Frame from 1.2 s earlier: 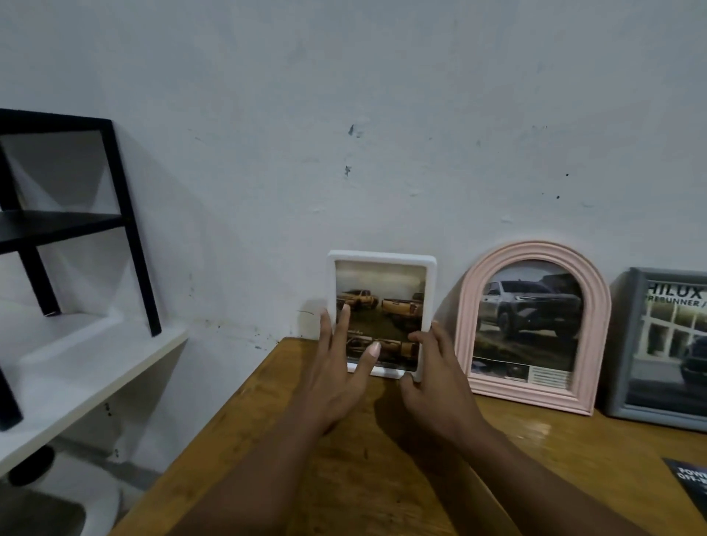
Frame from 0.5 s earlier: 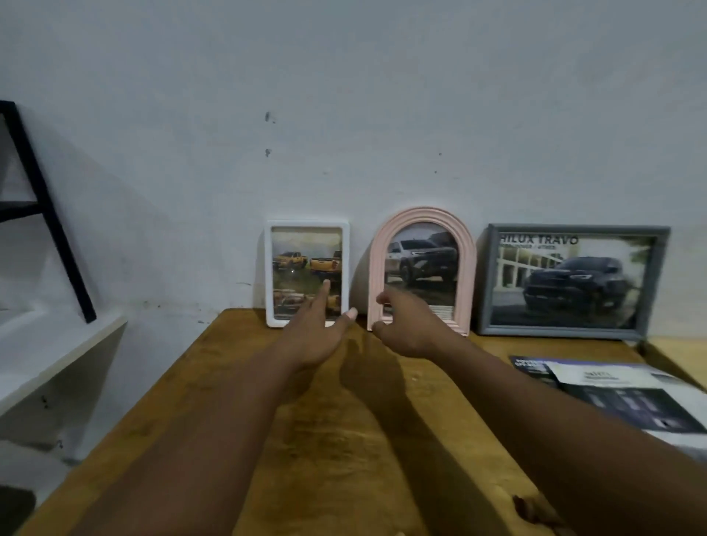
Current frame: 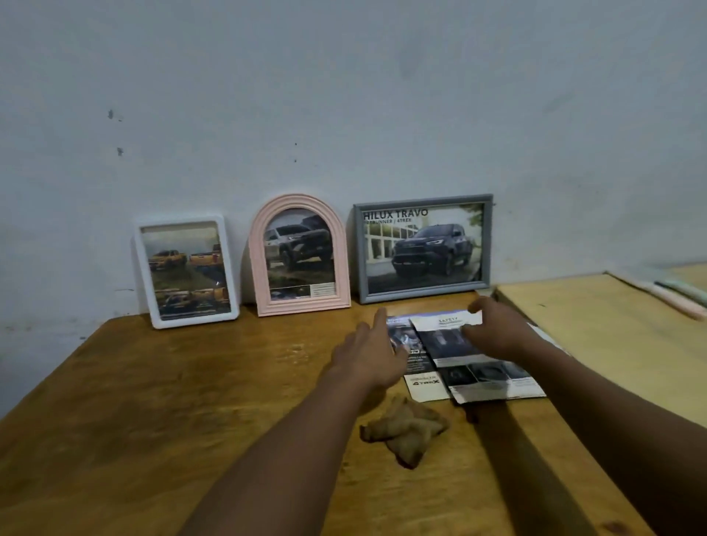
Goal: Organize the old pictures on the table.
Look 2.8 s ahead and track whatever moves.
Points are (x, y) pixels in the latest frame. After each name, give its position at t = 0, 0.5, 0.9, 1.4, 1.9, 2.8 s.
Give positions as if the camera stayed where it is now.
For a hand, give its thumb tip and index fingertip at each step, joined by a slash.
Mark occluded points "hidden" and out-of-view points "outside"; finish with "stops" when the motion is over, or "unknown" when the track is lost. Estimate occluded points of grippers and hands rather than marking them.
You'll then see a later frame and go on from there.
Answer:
stack of old car pictures: (464, 356) (470, 356) (462, 348) (412, 343) (415, 345) (421, 354)
crumpled brown cloth: (407, 429) (407, 429) (407, 429) (407, 429) (407, 429) (511, 400)
left hand: (408, 346)/(382, 304) (442, 359)/(407, 328) (427, 357)/(408, 313) (376, 354)/(355, 318) (376, 362)/(355, 327) (448, 398)/(434, 343)
right hand: (461, 329)/(471, 312) (489, 350)/(547, 334) (481, 337)/(526, 307) (437, 341)/(467, 311) (423, 349)/(422, 336) (546, 420)/(520, 400)

